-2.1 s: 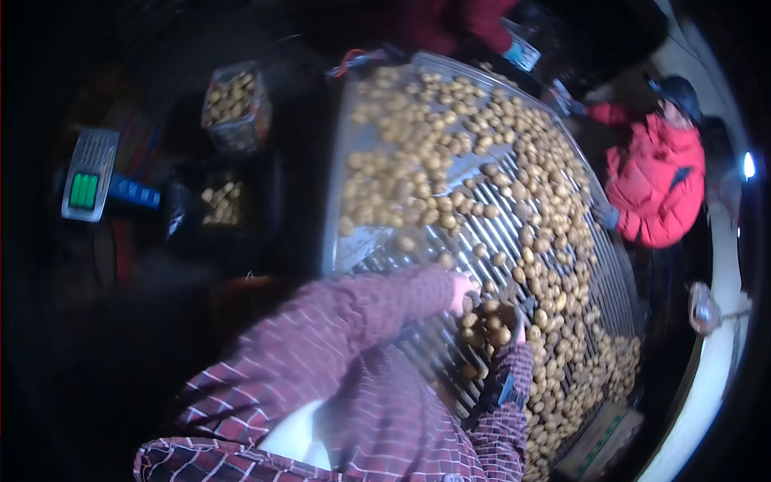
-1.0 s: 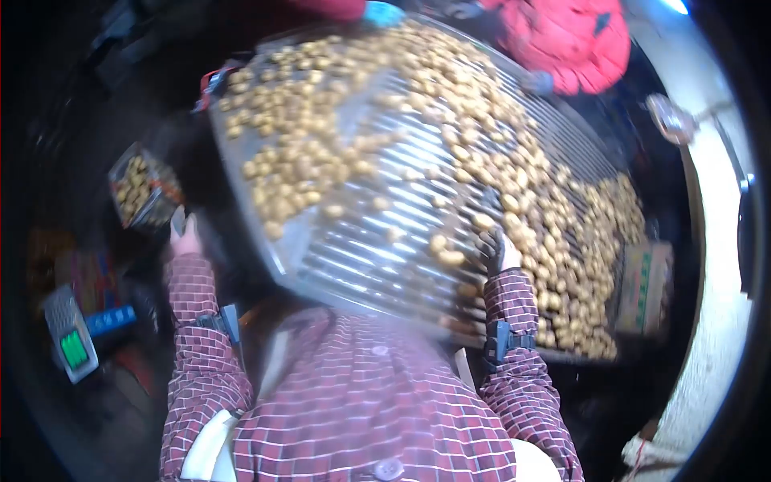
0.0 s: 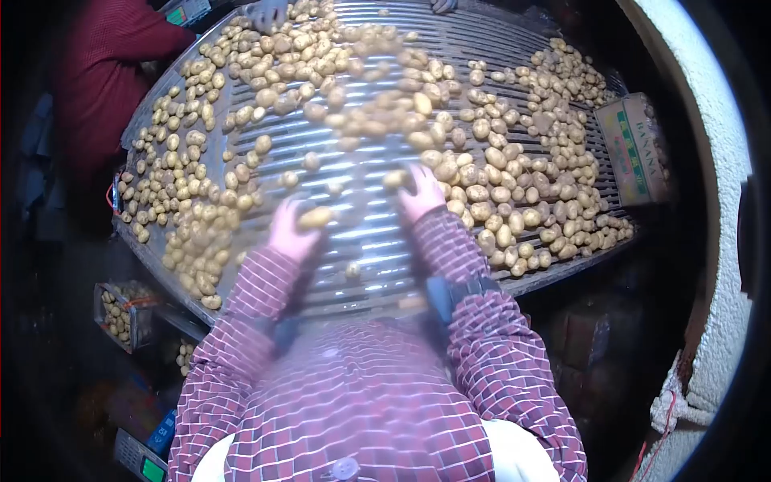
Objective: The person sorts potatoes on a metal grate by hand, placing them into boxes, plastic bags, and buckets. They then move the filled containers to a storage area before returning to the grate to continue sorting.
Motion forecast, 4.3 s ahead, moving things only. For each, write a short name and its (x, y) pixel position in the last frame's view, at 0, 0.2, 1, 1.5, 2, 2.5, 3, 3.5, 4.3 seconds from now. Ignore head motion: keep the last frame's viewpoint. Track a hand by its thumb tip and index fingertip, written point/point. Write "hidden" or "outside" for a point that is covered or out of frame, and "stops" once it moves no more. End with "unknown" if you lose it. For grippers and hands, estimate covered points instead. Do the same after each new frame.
handful of potatoes: hidden hidden hidden hidden (436, 235) (433, 223) (540, 299) hidden hidden
left hand: (316, 229)/(310, 205) (304, 218)/(311, 211) (345, 265)/(351, 245) (362, 225)/(376, 216) (419, 214)/(424, 200) (429, 195)/(431, 172) (410, 241)/(410, 221) (430, 259)/(426, 236) (445, 245)/(438, 212)
right hand: (403, 186)/(405, 164) (386, 191)/(392, 160) (531, 310)/(547, 309) (462, 246)/(471, 234) (447, 226)/(450, 210) (436, 235)/(444, 202) (548, 294)/(549, 286) (508, 249)/(512, 234) (497, 223)/(493, 212)

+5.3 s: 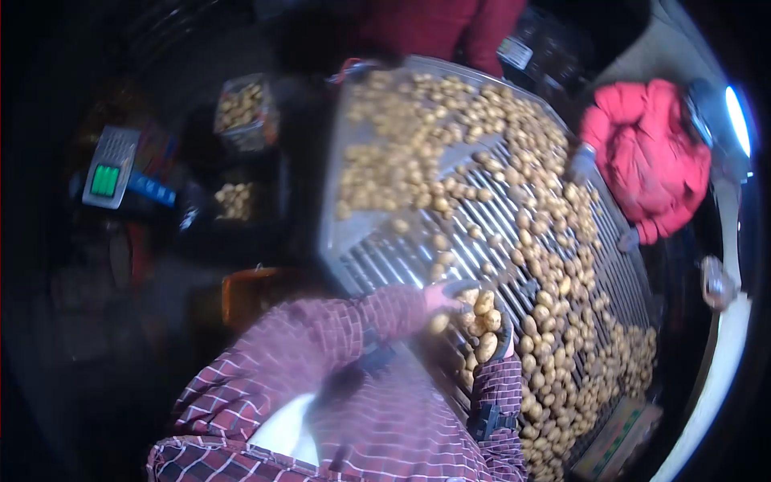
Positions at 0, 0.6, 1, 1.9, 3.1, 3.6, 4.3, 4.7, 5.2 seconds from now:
handful of potatoes: (479, 319) (244, 188) (242, 201) (242, 201) hidden hidden hidden hidden hidden
left hand: (462, 315)/(476, 294) (218, 192)/(223, 188) (314, 214)/(308, 194) (378, 276)/(384, 252) (377, 266)/(384, 253) (372, 264)/(381, 251) (376, 265)/(384, 252) (377, 265)/(384, 251) (480, 287)/(489, 276)
right hand: (495, 308)/(484, 293) (296, 160)/(279, 172) (467, 313)/(478, 300) (475, 391)/(486, 388) (530, 358)/(541, 354) (533, 308)/(551, 293) (532, 309)/(540, 298) (565, 280)/(574, 280) (561, 381)/(554, 375)

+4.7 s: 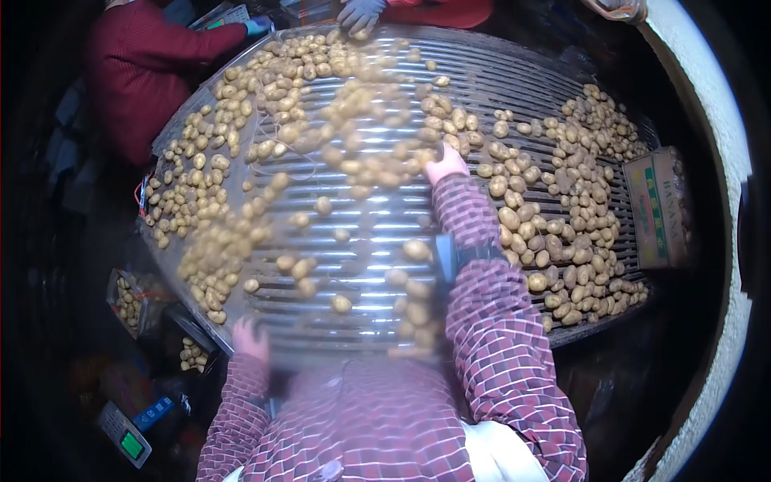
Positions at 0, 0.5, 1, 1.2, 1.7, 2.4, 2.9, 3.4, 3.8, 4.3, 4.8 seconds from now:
handful of potatoes: hidden (521, 266) (482, 266) (465, 268) (467, 250) (284, 351) (166, 374) hidden hidden hidden hidden
handful of potatoes: hidden hidden hidden hidden hidden hidden hidden hidden hidden (363, 292) (427, 309)
left hand: (265, 332)/(258, 318) (330, 278)/(328, 260) (424, 275)/(435, 253) (427, 264)/(435, 242) (467, 236)/(458, 213) (253, 348)/(255, 325) (167, 388)/(168, 380) (267, 274)/(268, 262) (418, 313)/(432, 302) (372, 284)/(380, 278) (421, 319)/(421, 307)
right hand: (426, 158)/(439, 145) (524, 253)/(513, 249) (474, 283)/(483, 261) (456, 279)/(466, 257) (474, 243)/(466, 240) (295, 329)/(288, 326) (159, 343)/(163, 352) (492, 316)/(493, 310) (469, 336)/(472, 324) (456, 314)/(454, 306) (447, 280)/(453, 271)

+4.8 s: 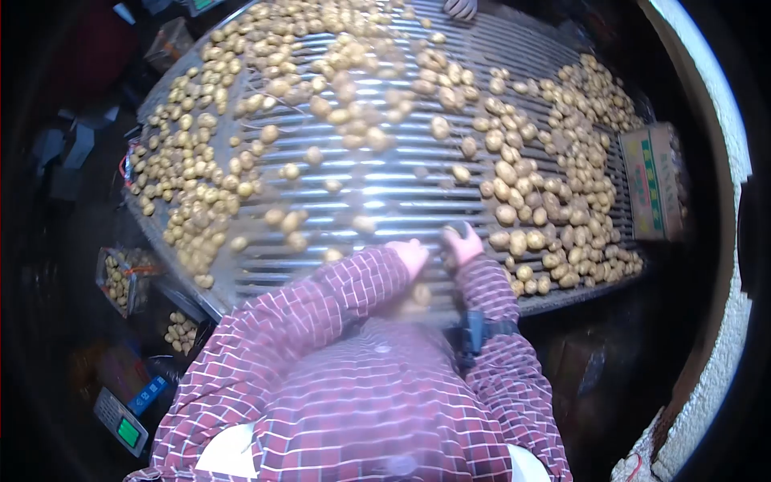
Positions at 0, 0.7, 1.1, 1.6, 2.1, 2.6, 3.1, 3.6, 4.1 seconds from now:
handful of potatoes: (424, 263) (237, 272) (163, 342) hidden hidden hidden hidden hidden hidden
left hand: (418, 273)/(417, 260) (226, 266)/(234, 245) (151, 346)/(156, 335) (245, 253)/(241, 233) (293, 256)/(299, 241) (244, 237)/(241, 219) (346, 95)/(345, 74) (305, 143)/(302, 123) (290, 156)/(293, 152)
right hand: (444, 233)/(449, 225) (259, 267)/(249, 229) (402, 223)/(400, 214) (445, 304)/(461, 274) (342, 262)/(363, 235) (354, 112)/(374, 91) (324, 235)/(321, 212) (431, 127)/(445, 118) (435, 102)/(443, 87)

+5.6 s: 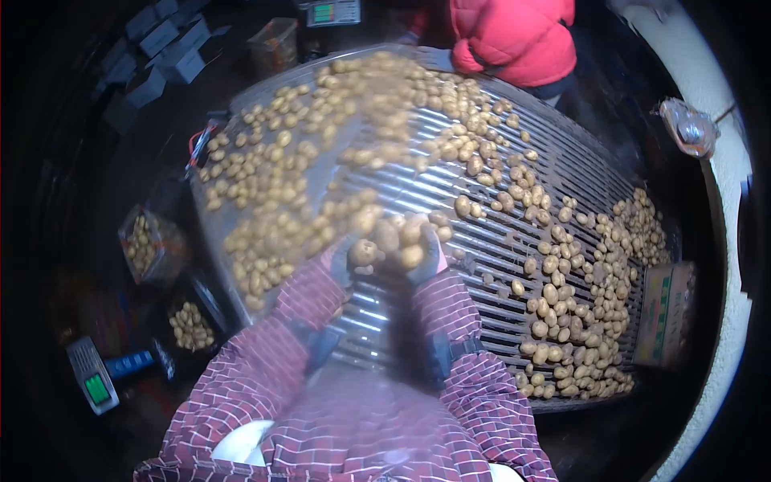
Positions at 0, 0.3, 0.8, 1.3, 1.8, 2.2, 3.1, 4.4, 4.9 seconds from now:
handful of potatoes: (392, 237) (339, 305) (213, 348) hidden hidden hidden hidden hidden hidden
handful of potatoes: hidden hidden hidden hidden hidden hidden hidden (458, 251) (439, 270)
left hand: (359, 231)/(370, 228) (318, 300)/(332, 286) (213, 351)/(223, 338) (289, 355)/(273, 325) (355, 329)/(364, 303) (356, 332)/(360, 309) (342, 296)/(347, 283) (390, 193)/(390, 172) (353, 178)/(342, 149)
right hand: (431, 225)/(411, 216) (356, 278)/(344, 282) (210, 343)/(206, 332) (312, 322)/(298, 315) (534, 466)/(532, 455) (515, 445)/(514, 439) (429, 251)/(433, 232) (479, 240)/(458, 238) (459, 256)/(452, 258)

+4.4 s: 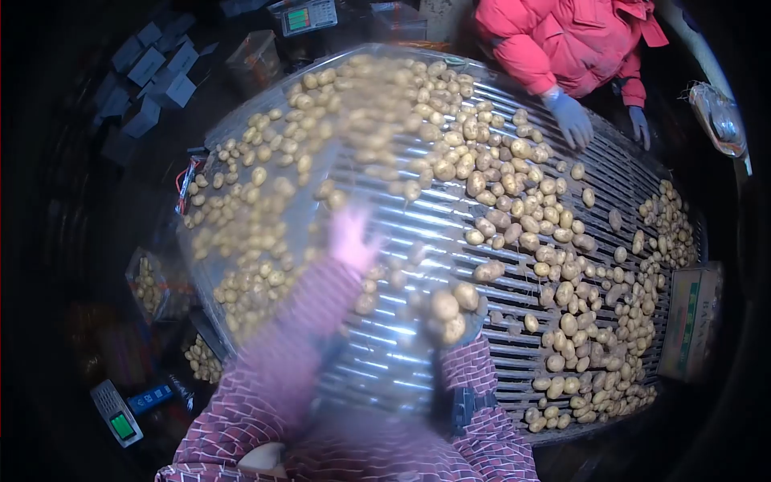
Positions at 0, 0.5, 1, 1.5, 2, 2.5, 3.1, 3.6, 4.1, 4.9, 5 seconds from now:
handful of potatoes: (452, 310) (428, 335) (387, 358) hidden hidden hidden hidden hidden hidden hidden hidden
handful of potatoes: hidden hidden (207, 345) (191, 368) hidden hidden hidden hidden hidden hidden hidden
left hand: (374, 235)/(371, 210) (332, 220)/(316, 186) (184, 340)/(198, 333) (169, 371)/(171, 365) (371, 328)/(376, 308) (298, 317)/(298, 306) (300, 314)/(296, 300) (302, 316)/(299, 303) (302, 312)/(299, 298) (320, 399)/(322, 386) (320, 414)/(320, 397)
right hand: (478, 293)/(451, 295) (452, 316)/(443, 321) (400, 328)/(371, 324) (279, 375)/(276, 359) (450, 377)/(456, 365) (451, 279)/(462, 257) (481, 239)/(488, 208) (476, 304)/(484, 279) (538, 479)/(546, 469) (470, 346)/(483, 328) (462, 339)/(472, 317)

